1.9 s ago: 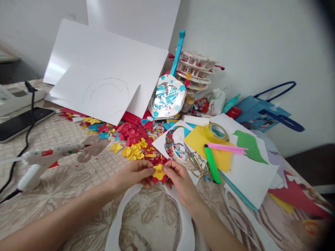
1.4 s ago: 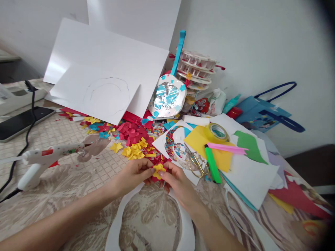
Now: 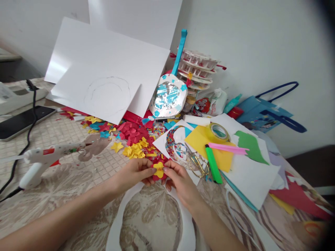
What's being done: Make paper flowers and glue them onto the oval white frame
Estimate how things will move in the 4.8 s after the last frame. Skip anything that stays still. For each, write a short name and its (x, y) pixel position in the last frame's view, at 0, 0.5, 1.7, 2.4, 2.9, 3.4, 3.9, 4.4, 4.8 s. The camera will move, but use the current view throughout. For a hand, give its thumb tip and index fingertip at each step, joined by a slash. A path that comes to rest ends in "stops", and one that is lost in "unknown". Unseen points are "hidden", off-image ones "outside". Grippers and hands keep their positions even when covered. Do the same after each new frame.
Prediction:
gold-handled scissors: (195, 161) (195, 161) (195, 161) (195, 161) (193, 158) (192, 156) (197, 157) (176, 161) (179, 159)
left hand: (161, 170)/(155, 174) (155, 169)/(155, 173) (158, 170)/(155, 174) (159, 169)/(155, 173) (159, 166)/(152, 171) (157, 165)/(149, 168) (159, 168)/(151, 170) (160, 175)/(152, 176) (162, 172)/(155, 174)
right hand: (163, 168)/(164, 172) (161, 169)/(162, 169) (161, 169)/(161, 170) (162, 170)/(162, 170) (184, 158)/(183, 160) (198, 164)/(198, 163) (199, 163)/(202, 159) (164, 171)/(171, 169) (166, 166)/(171, 165)

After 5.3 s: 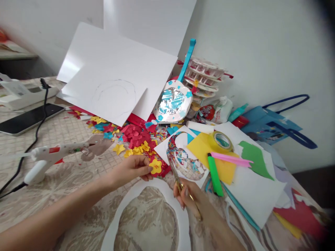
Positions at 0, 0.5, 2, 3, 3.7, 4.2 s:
gold-handled scissors: (181, 186) (179, 197) stops
right hand: (183, 189)/(177, 198) (175, 200)/(182, 209) (171, 200)/(184, 209) (169, 202)/(184, 210) stops

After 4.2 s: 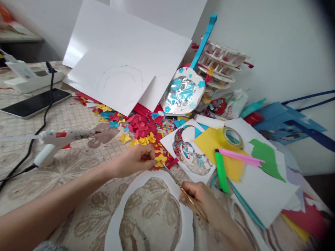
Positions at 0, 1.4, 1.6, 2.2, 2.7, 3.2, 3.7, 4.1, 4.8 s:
right hand: (175, 195)/(191, 203) (175, 198)/(191, 206) (176, 197)/(192, 205) (176, 197)/(190, 205) (176, 199)/(190, 205) (175, 199)/(192, 205) (175, 197)/(191, 206) (175, 198)/(192, 205) (181, 199)/(189, 205)

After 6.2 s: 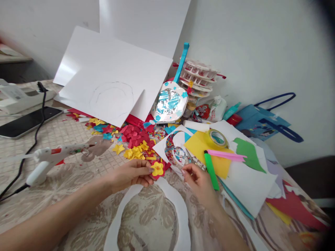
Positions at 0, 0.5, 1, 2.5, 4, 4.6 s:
yellow and red paper flower: (157, 169) (159, 178) (160, 181) (160, 185) stops
left hand: (156, 170)/(150, 172) (160, 178)/(154, 179) (162, 180)/(154, 183) (164, 183)/(157, 187) stops
right hand: (183, 171)/(183, 173) (166, 177)/(171, 177) (164, 181)/(168, 169) (165, 187)/(163, 173) (162, 188)/(161, 174) (163, 184)/(162, 174)

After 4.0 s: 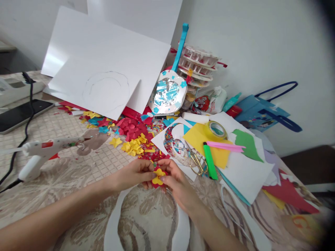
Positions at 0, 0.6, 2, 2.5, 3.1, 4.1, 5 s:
yellow and red paper flower: (158, 177) (158, 177) (158, 176) (158, 173) (158, 168) (158, 173) (153, 177)
left hand: (162, 175)/(155, 178) (162, 175)/(155, 178) (162, 175)/(155, 178) (161, 172)/(153, 174) (158, 165)/(153, 171) (157, 167)/(150, 172) (156, 170)/(148, 176)
right hand: (161, 179)/(160, 165) (162, 175)/(161, 166) (160, 181)/(159, 165) (165, 173)/(164, 164) (168, 170)/(169, 167) (164, 176)/(167, 174) (163, 186)/(155, 185)

